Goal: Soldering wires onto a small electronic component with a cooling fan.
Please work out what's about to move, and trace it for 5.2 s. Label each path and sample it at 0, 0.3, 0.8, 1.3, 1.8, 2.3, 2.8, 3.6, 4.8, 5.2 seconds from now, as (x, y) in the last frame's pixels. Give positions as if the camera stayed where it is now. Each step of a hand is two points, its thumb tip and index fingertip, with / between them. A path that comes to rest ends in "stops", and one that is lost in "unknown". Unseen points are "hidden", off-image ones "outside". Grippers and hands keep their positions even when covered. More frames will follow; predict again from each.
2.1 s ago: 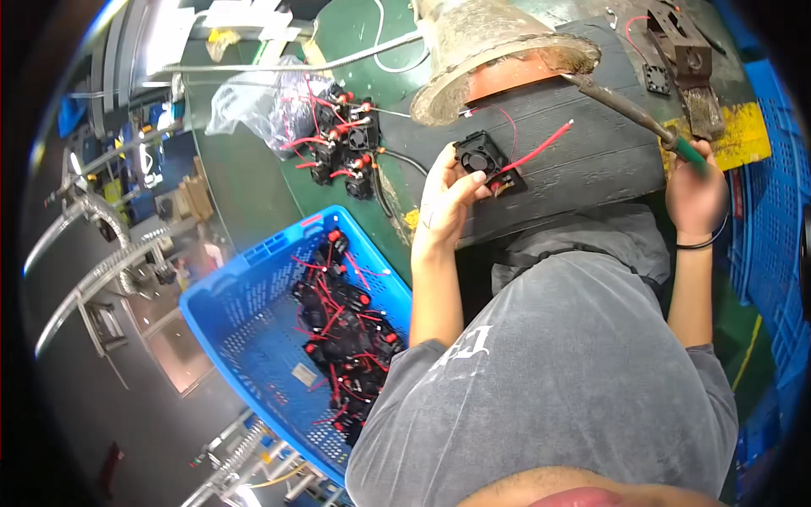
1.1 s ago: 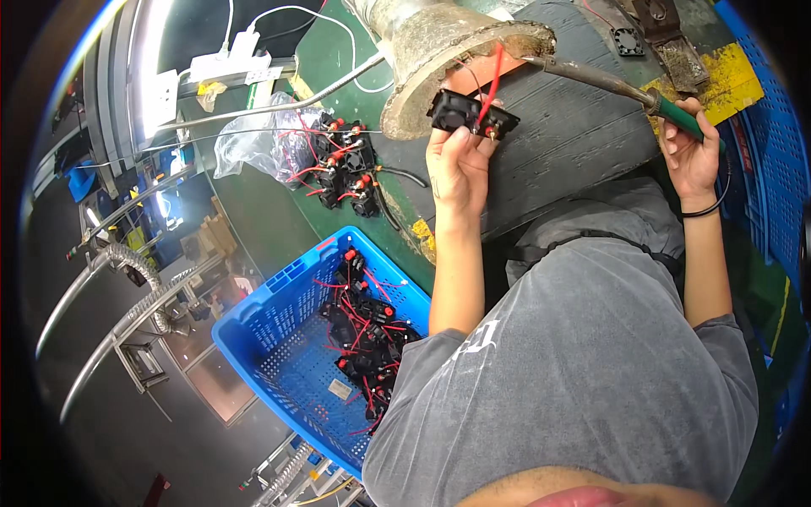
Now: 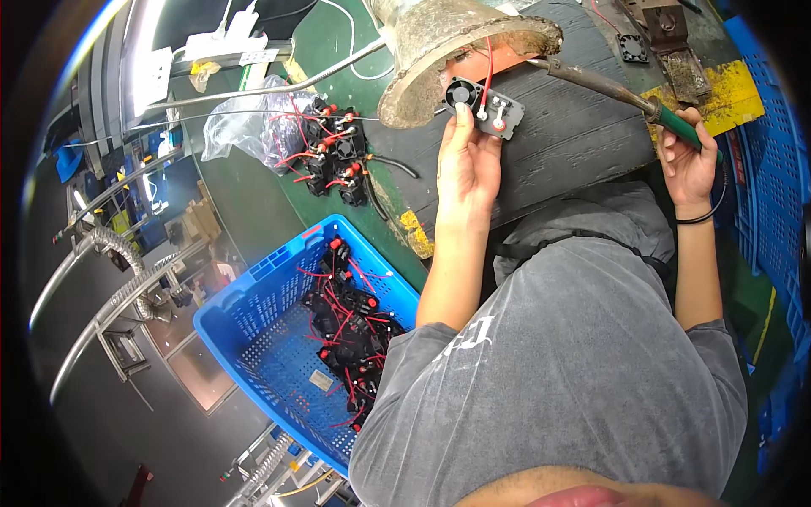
soldering iron with green handle: (630, 98) (630, 97) (630, 100) (633, 99) (633, 94) (639, 94) (638, 89) (635, 78) (617, 83) (618, 82)
black fan assembly with red wires: (484, 108) (480, 114) (490, 91) (497, 99) (495, 90) stops
silver solder wire: (365, 119) (365, 119) (365, 119) (365, 119) (365, 119) (365, 119) (396, 161) (366, 176) (370, 197) (371, 194)
left hand: (455, 108)/(466, 104) (468, 118)/(469, 111) (463, 98)/(476, 96) (475, 114)/(485, 119) (489, 110)/(498, 112) (483, 155)/(482, 146) (410, 146)/(404, 140) (379, 157)/(379, 144) (368, 179)/(369, 174) (375, 176)/(367, 175)
right hand: (700, 123)/(676, 109) (701, 125)/(678, 109) (700, 124)/(676, 109) (701, 125)/(678, 109) (704, 122)/(682, 105) (709, 127)/(687, 110) (709, 124)/(686, 107) (704, 111)/(687, 104) (690, 102)/(675, 100) (690, 103)/(675, 101)

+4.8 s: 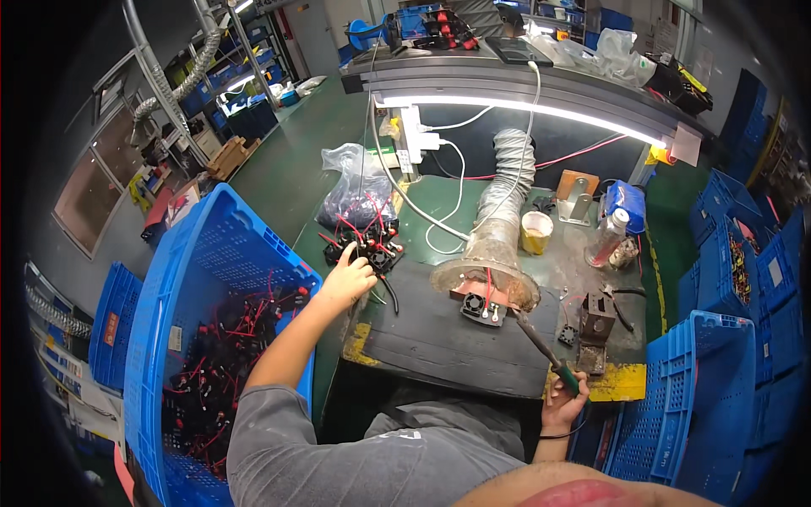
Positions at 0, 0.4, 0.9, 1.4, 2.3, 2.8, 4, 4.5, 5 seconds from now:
soldering iron with green handle: (546, 351) (547, 351) (553, 357) (554, 357) (585, 363) (555, 365) (546, 354) stops
silver solder wire: (371, 292) (376, 291) (412, 335) (415, 378) (410, 316) (454, 317) (470, 307) stops
left hand: (364, 286)/(367, 284) (370, 289)/(368, 283) (411, 341)/(410, 338) (416, 385)/(414, 383) (420, 336)/(426, 326) (452, 341)/(462, 330) (466, 337)/(474, 325) (471, 332)/(475, 324) (474, 330)/(479, 319)
right hand: (586, 378)/(576, 375) (586, 378)/(576, 375) (588, 383)/(580, 379) (590, 383)/(582, 378) (625, 393)/(620, 382) (596, 395)/(587, 385) (587, 371)/(577, 366) (588, 368)/(578, 363) (589, 366)/(579, 359)

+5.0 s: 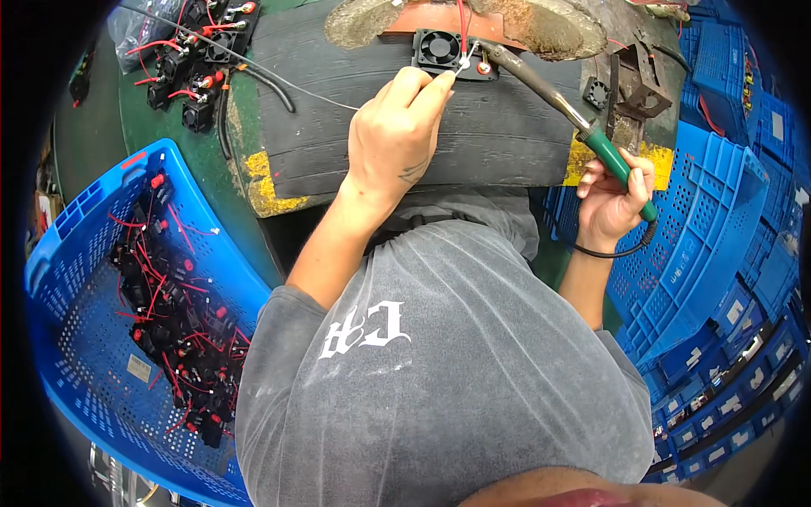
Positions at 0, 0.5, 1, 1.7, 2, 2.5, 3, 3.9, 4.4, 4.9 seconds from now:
silver solder wire: (454, 74) (456, 73) (452, 81) (448, 84) (447, 88) (464, 90) (461, 86) (464, 74) (468, 71) (465, 78)
left hand: (447, 94)/(454, 76) (451, 94)/(452, 80) (446, 98)/(450, 83) (437, 105)/(440, 88) (430, 107)/(440, 90) (443, 110)/(458, 93) (442, 106)/(457, 87) (447, 93)/(459, 75) (452, 90)/(462, 73) (445, 99)/(459, 80)
right hand: (640, 171)/(623, 150) (643, 173)/(625, 152) (645, 177)/(627, 157) (647, 167)/(629, 150) (651, 166)/(630, 144) (655, 180)/(634, 160) (649, 175)/(630, 156) stops

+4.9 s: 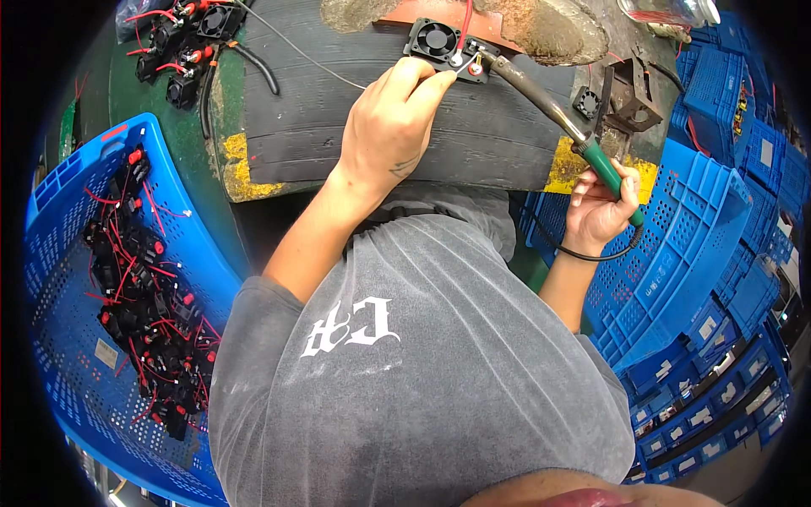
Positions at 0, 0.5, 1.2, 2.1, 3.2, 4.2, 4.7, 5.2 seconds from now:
soldering iron with green handle: (566, 127) (567, 132) (569, 119) (578, 137) (577, 135) (559, 124) (555, 114) (532, 108)
black fan assembly with red wires: (449, 49) (449, 49) (449, 49) (460, 52) (376, 159) (235, 35) (232, 37) (233, 41)
silver solder wire: (456, 74) (454, 75) (445, 88) (299, 76) (335, 91) stops
left hand: (434, 93)/(450, 75) (431, 97)/(447, 78) (426, 104)/(436, 90) (428, 54)/(445, 9) (346, 180)/(349, 134) (244, 57)/(214, 45) (247, 66)/(213, 48) (136, 181)/(130, 183)
right hand: (633, 180)/(615, 162) (632, 182)/(614, 166) (633, 171)/(617, 156) (633, 200)/(619, 184) (620, 191)/(606, 177) (611, 175)/(594, 158) (609, 164)/(590, 149) (599, 153)/(582, 148)

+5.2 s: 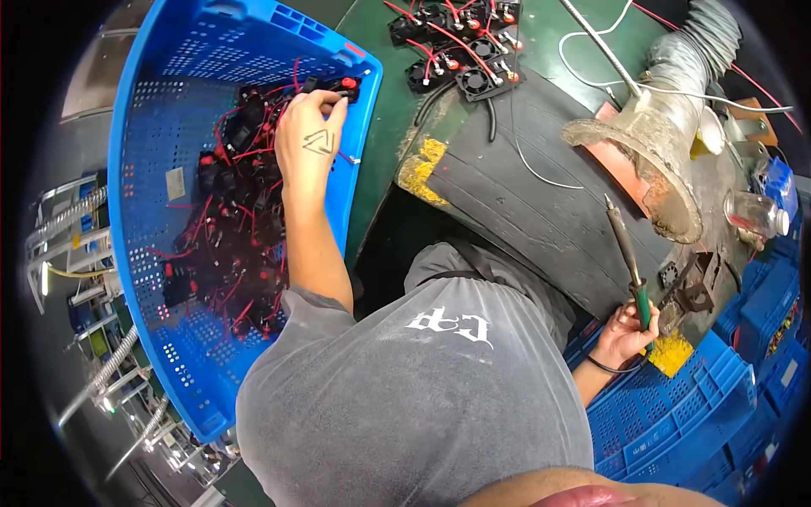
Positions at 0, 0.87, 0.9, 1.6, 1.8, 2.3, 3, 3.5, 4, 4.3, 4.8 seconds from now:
soldering iron with green handle: (629, 260) (629, 259) (629, 259) (635, 258) (640, 260) (649, 294) (659, 315) stops
black fan assembly with red wires: hidden (263, 104) (260, 104) (294, 105) (343, 135) (533, 217) (568, 213) (567, 219) (539, 223) (528, 230) (547, 230)
left hand: (341, 101)/(331, 97) (310, 98)/(293, 88) (308, 96)/(291, 87) (274, 98)/(272, 86) (341, 138)/(326, 123) (531, 215)/(549, 162) (580, 227)/(597, 209) (576, 243)/(602, 209) (545, 240)/(571, 212) (548, 234)/(558, 209) (557, 236)/(562, 222)
right hand: (657, 315)/(647, 306) (656, 315)/(646, 301) (656, 315)/(646, 301) (657, 316)/(649, 301) (660, 319)/(653, 303) (658, 357)/(656, 340) (654, 375)/(654, 361) (652, 378)/(653, 363) (651, 386)/(654, 372) (651, 383)/(654, 370) (652, 378)/(653, 365)

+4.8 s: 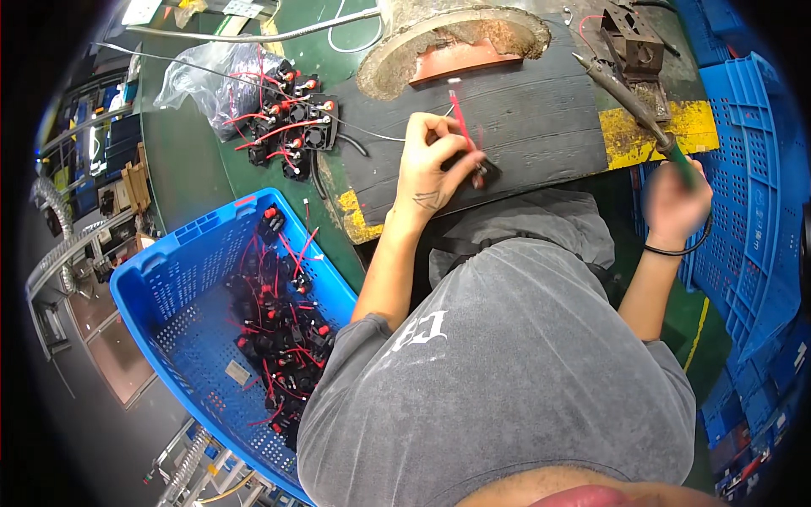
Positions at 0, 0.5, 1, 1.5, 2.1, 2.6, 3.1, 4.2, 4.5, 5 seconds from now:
soldering iron with green handle: (644, 119) (648, 122) (650, 123) (650, 125) (641, 122) (636, 119) (628, 120) (602, 96) stops
black fan assembly with red wires: (471, 162) (476, 119) (479, 82) (474, 91) (483, 85) stops
silver solder wire: (388, 138) (388, 138) (388, 138) (388, 138) (388, 138) (388, 138) (437, 125) (452, 88) stops
left hand: (482, 158)/(469, 146) (480, 104)/(474, 99) (477, 68)/(475, 60) (474, 73)/(439, 57) (483, 104)/(463, 71) (484, 108)/(465, 76) (441, 137)/(436, 124) (477, 109)/(473, 96) (474, 109)/(474, 97) (484, 108)/(478, 94)
right hand: (701, 171)/(688, 159) (702, 174)/(689, 161) (702, 173)/(689, 159) (705, 175)/(691, 159) (699, 165)/(681, 149) (698, 163)/(681, 149) (693, 159)/(675, 146) (680, 111)/(658, 106) stops

